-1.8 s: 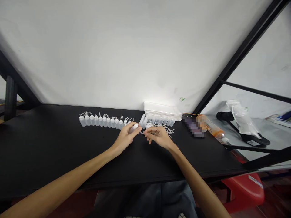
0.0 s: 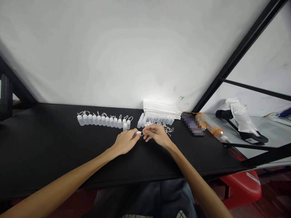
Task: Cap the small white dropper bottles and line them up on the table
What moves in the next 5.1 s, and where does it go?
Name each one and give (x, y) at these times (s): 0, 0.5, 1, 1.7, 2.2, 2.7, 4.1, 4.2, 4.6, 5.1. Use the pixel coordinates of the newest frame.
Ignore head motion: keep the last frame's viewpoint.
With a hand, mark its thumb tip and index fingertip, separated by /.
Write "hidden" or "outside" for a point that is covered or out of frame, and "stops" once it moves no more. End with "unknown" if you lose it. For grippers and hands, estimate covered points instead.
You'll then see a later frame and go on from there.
small white dropper bottle: (136, 134) (136, 137) (137, 138) (138, 132) (112, 136) (116, 130) (119, 127) stops
left hand: (140, 133)/(136, 139) (139, 135)/(137, 140) (139, 138)/(135, 144) (144, 135)/(145, 136) (117, 139)/(117, 134) (119, 132)/(117, 130) (144, 130)/(142, 136) (143, 129)/(140, 136) (141, 130)/(138, 137) (145, 137)/(140, 146)
right hand: (143, 131)/(142, 132) (143, 134)/(141, 131) (142, 138)/(141, 136) (152, 123)/(151, 126) (164, 116)/(164, 121) (162, 118)/(161, 124) (140, 120)/(139, 116) (139, 123)/(138, 119) (141, 125)/(141, 126) (141, 129)/(142, 127)

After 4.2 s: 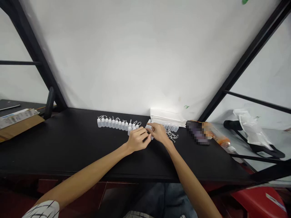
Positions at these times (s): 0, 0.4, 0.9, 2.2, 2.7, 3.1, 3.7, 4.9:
small white dropper bottle: hidden hidden (145, 132) (146, 136) (147, 139) (147, 139) (149, 138) (151, 138)
thin white cap tether: hidden hidden hidden hidden (169, 132) (172, 139) (160, 135) (156, 135)
left hand: (150, 133)/(147, 139) (149, 133)/(146, 140) (152, 139)/(147, 147) (147, 138)/(149, 136) (148, 140)/(149, 140) (148, 140)/(149, 141) (151, 139)/(153, 135) (153, 140)/(153, 136)
right hand: (147, 128)/(146, 124) (148, 130)/(148, 131) (148, 133)/(148, 132) (168, 123)/(167, 126) (170, 131)/(171, 133) (171, 136)/(170, 136) (157, 134)/(157, 134) (156, 135)/(152, 135)

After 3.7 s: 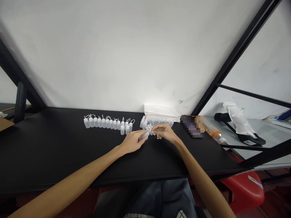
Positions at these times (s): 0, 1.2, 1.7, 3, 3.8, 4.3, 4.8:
left hand: (146, 137)/(149, 132) (148, 138)/(148, 134) (148, 138)/(146, 132) (149, 138)/(148, 137) (148, 134)/(146, 142) (150, 137)/(150, 139) (149, 135)/(149, 138)
right hand: (152, 132)/(152, 132) (151, 133)/(147, 132) (151, 133)/(148, 133) (150, 135)/(147, 133) (150, 136)/(147, 136) (149, 137)/(147, 136) (151, 134)/(148, 131)

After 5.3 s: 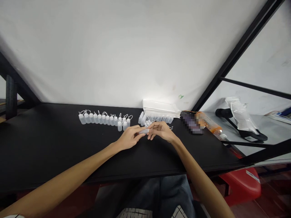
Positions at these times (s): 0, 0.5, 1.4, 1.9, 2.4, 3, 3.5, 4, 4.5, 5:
left hand: (144, 134)/(149, 129) (141, 132)/(150, 128) (143, 130)/(146, 126) (141, 131)/(146, 127) (143, 129)/(144, 125) (142, 130)/(146, 126) (144, 129)/(146, 126) (144, 130)/(146, 129) stops

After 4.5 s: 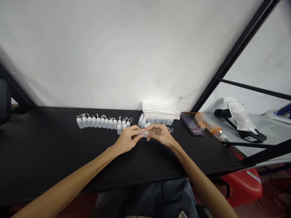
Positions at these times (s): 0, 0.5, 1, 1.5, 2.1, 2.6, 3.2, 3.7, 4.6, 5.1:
small white dropper bottle: (143, 133) (142, 134) (142, 131) (143, 133) (138, 130) (137, 128) (138, 131) (140, 136) (141, 137) (143, 138)
left hand: (144, 134)/(148, 130) (144, 135)/(148, 132) (143, 133)/(147, 126) (143, 134)/(149, 131) (142, 131)/(145, 127) (141, 127)/(143, 125) (141, 126)/(139, 131) (141, 127)/(140, 133) (142, 129)/(140, 134) (143, 130)/(141, 136)
right hand: (147, 135)/(146, 132) (147, 137)/(148, 133) (147, 132)/(143, 131) (147, 135)/(145, 133) (153, 125)/(152, 124) (147, 134)/(145, 133) (148, 134)/(148, 136) (146, 133)/(147, 134) (145, 136)/(147, 142) (145, 142)/(144, 139)

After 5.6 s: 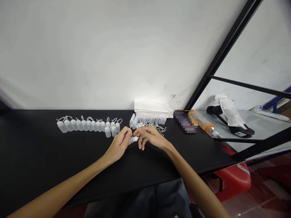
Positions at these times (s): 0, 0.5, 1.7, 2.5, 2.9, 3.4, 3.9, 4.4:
right hand: (137, 130)/(134, 137) (135, 138)/(134, 138) (133, 144)/(133, 142) (133, 143)/(132, 143) (133, 144)/(134, 142) (133, 144)/(134, 143) (135, 143)/(133, 142) (134, 143)/(133, 145)

